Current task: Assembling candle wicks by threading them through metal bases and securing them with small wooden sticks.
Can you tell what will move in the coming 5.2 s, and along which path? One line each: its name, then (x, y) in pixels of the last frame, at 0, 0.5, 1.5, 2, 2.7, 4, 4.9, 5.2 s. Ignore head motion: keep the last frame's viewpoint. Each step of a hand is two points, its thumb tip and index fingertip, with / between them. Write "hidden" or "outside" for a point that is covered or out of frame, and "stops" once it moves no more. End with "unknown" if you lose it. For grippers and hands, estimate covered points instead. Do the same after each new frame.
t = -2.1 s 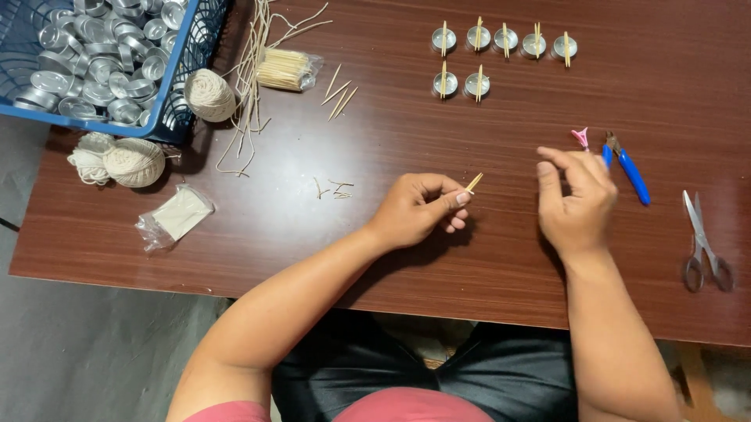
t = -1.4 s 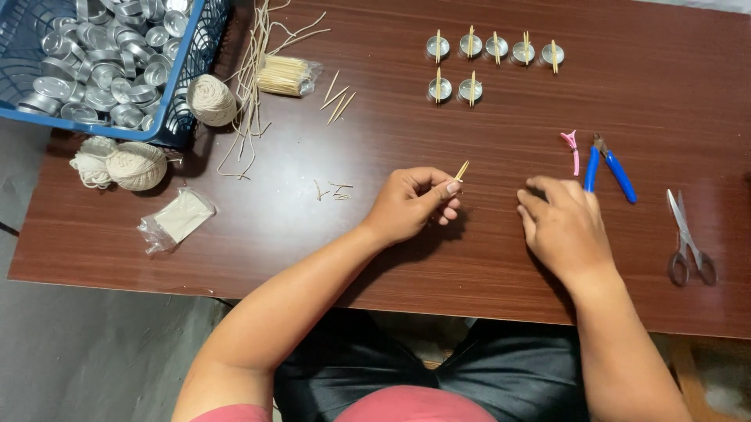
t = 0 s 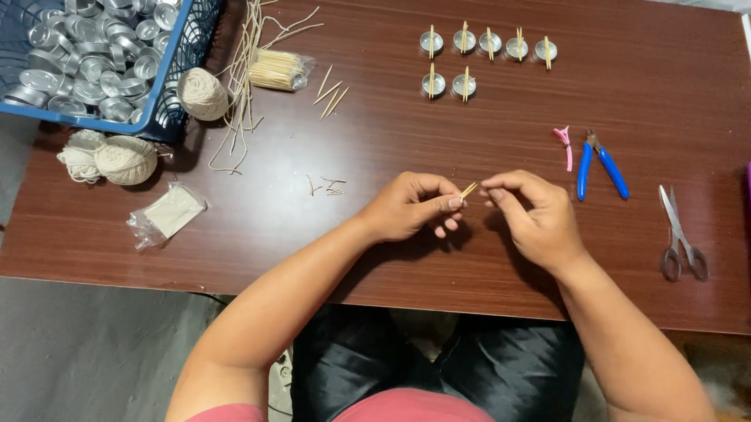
pair of wooden sticks with wick: (464, 195) (466, 192) (459, 174) (462, 181) (465, 201) (467, 195) stops
left hand: (462, 201)/(466, 205) (459, 198)/(464, 200) (449, 180)/(458, 169) (451, 187)/(459, 177) (456, 208)/(465, 205) (451, 198)/(464, 198) (450, 195)/(467, 185) (453, 199)/(470, 185)
right hand: (492, 189)/(483, 186) (468, 186)/(461, 186) (461, 185)/(479, 148) (471, 183)/(464, 179) (473, 202)/(469, 177) (471, 194)/(465, 195) (464, 191)/(457, 196) (462, 196)/(459, 199)

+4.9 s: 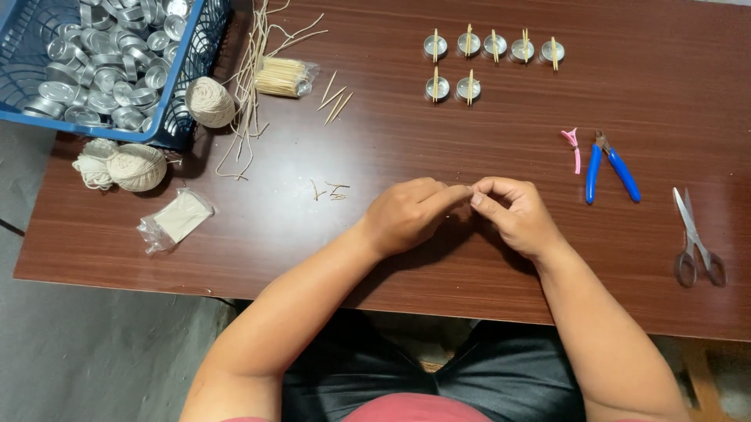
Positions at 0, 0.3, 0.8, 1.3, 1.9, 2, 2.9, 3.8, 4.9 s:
pair of wooden sticks with wick: (472, 193) (473, 197) (465, 198) stops
left hand: (452, 200)/(469, 190) (455, 204)/(471, 190) (457, 198)/(466, 189) (456, 197)/(463, 193) (455, 197)/(458, 191) stops
right hand: (466, 195)/(459, 201) (464, 201)/(461, 203) (466, 203)/(463, 205) (464, 201)/(460, 200) (465, 197)/(462, 199) (465, 197)/(462, 198) (462, 199)/(461, 192) (457, 204)/(457, 193) (468, 193)/(465, 184)

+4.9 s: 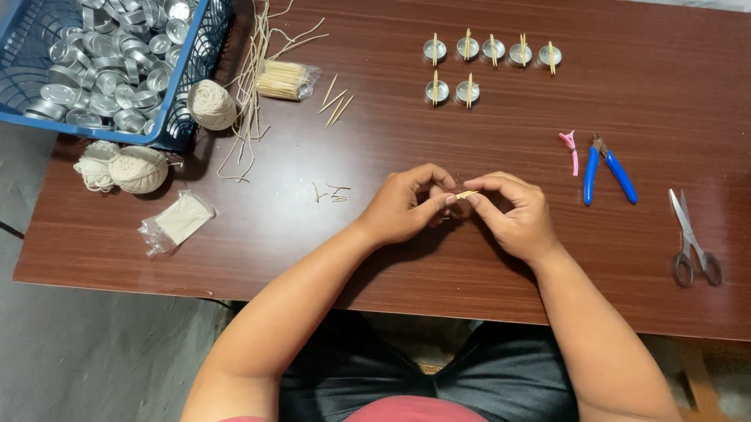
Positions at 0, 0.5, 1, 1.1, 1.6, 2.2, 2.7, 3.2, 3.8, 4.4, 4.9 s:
left hand: (450, 197)/(454, 190) (448, 203)/(450, 205) (455, 217)/(459, 217) stops
right hand: (469, 194)/(466, 186) (470, 193)/(468, 187) (469, 200)/(469, 192) (470, 201)/(469, 181) (463, 206)/(456, 198) (460, 207)/(455, 200) (459, 207)/(453, 202) (462, 203)/(456, 202) (463, 205)/(457, 202) (463, 208)/(461, 205) (464, 208)/(464, 206)

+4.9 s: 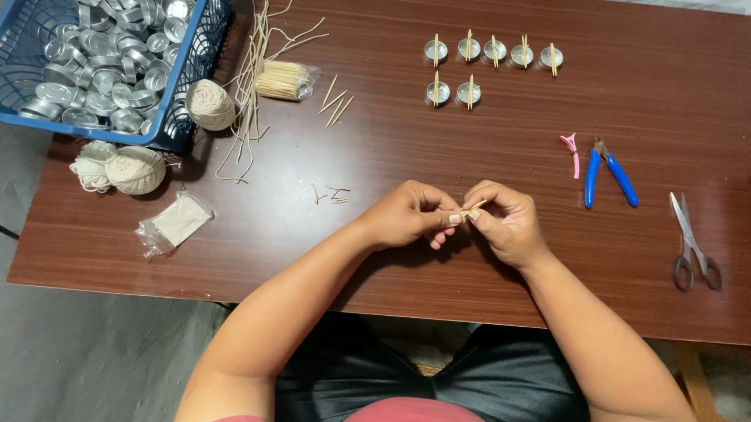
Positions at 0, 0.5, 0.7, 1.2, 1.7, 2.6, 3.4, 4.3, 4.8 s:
pair of wooden sticks with wick: (469, 210) (466, 207) (465, 207) (465, 206) (466, 209) (469, 209) (460, 183) (487, 180) (484, 184)
left hand: (460, 218)/(462, 222) (459, 214)/(460, 218) (456, 213)/(460, 217) (458, 214)/(461, 218) (461, 215)/(462, 218) (462, 216)/(463, 219) (458, 194)/(462, 187) (436, 184)/(441, 185) (123, 48)/(114, 36)
right hand: (466, 211)/(466, 209) (466, 208)/(461, 203) (466, 208)/(461, 203) (466, 205)/(461, 202) (465, 206)/(461, 207) (468, 207)/(464, 206) (470, 200)/(467, 202) stops

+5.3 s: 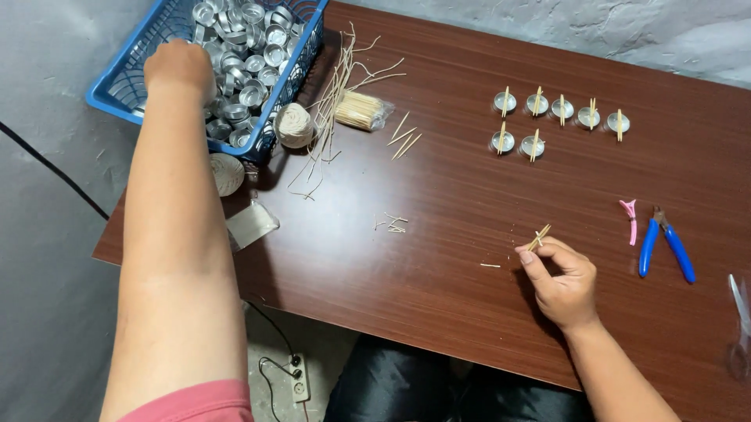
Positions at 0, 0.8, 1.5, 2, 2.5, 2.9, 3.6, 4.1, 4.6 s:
pair of wooden sticks with wick: (537, 238) (550, 232) (568, 211) (557, 206) (560, 197) (555, 196) (549, 197) stops
small round metal candle cup: hidden (458, 118) (548, 202) stops
left hand: (193, 78)/(194, 76) (459, 123)/(452, 129) (536, 214)/(548, 179) (499, 217)/(508, 193) (497, 222)/(505, 202) (497, 225)/(505, 207) stops
right hand: (524, 252)/(523, 258) (536, 243)/(535, 251) (565, 235)/(560, 236) (550, 225)/(549, 236) (552, 214)/(545, 221) (546, 211)/(543, 218) (546, 211)/(545, 223) (551, 217)/(563, 203) (542, 212)/(550, 219)

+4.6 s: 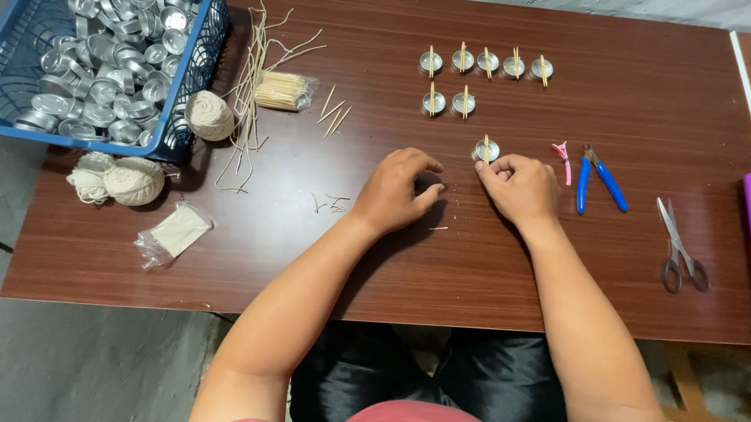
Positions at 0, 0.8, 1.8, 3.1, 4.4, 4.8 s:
pair of wooden sticks with wick: (486, 151) (457, 172) (459, 183) (452, 175) (488, 151) (488, 150)
left hand: (437, 188)/(440, 171) (462, 185)/(462, 184) (462, 194)/(462, 191) (454, 177)/(454, 171) (453, 191)/(458, 175) (456, 194)/(459, 179)
right hand: (482, 168)/(490, 174) (459, 187)/(463, 196) (466, 184)/(464, 185) (461, 192)/(464, 184) (491, 163)/(489, 177) (489, 161)/(489, 178)

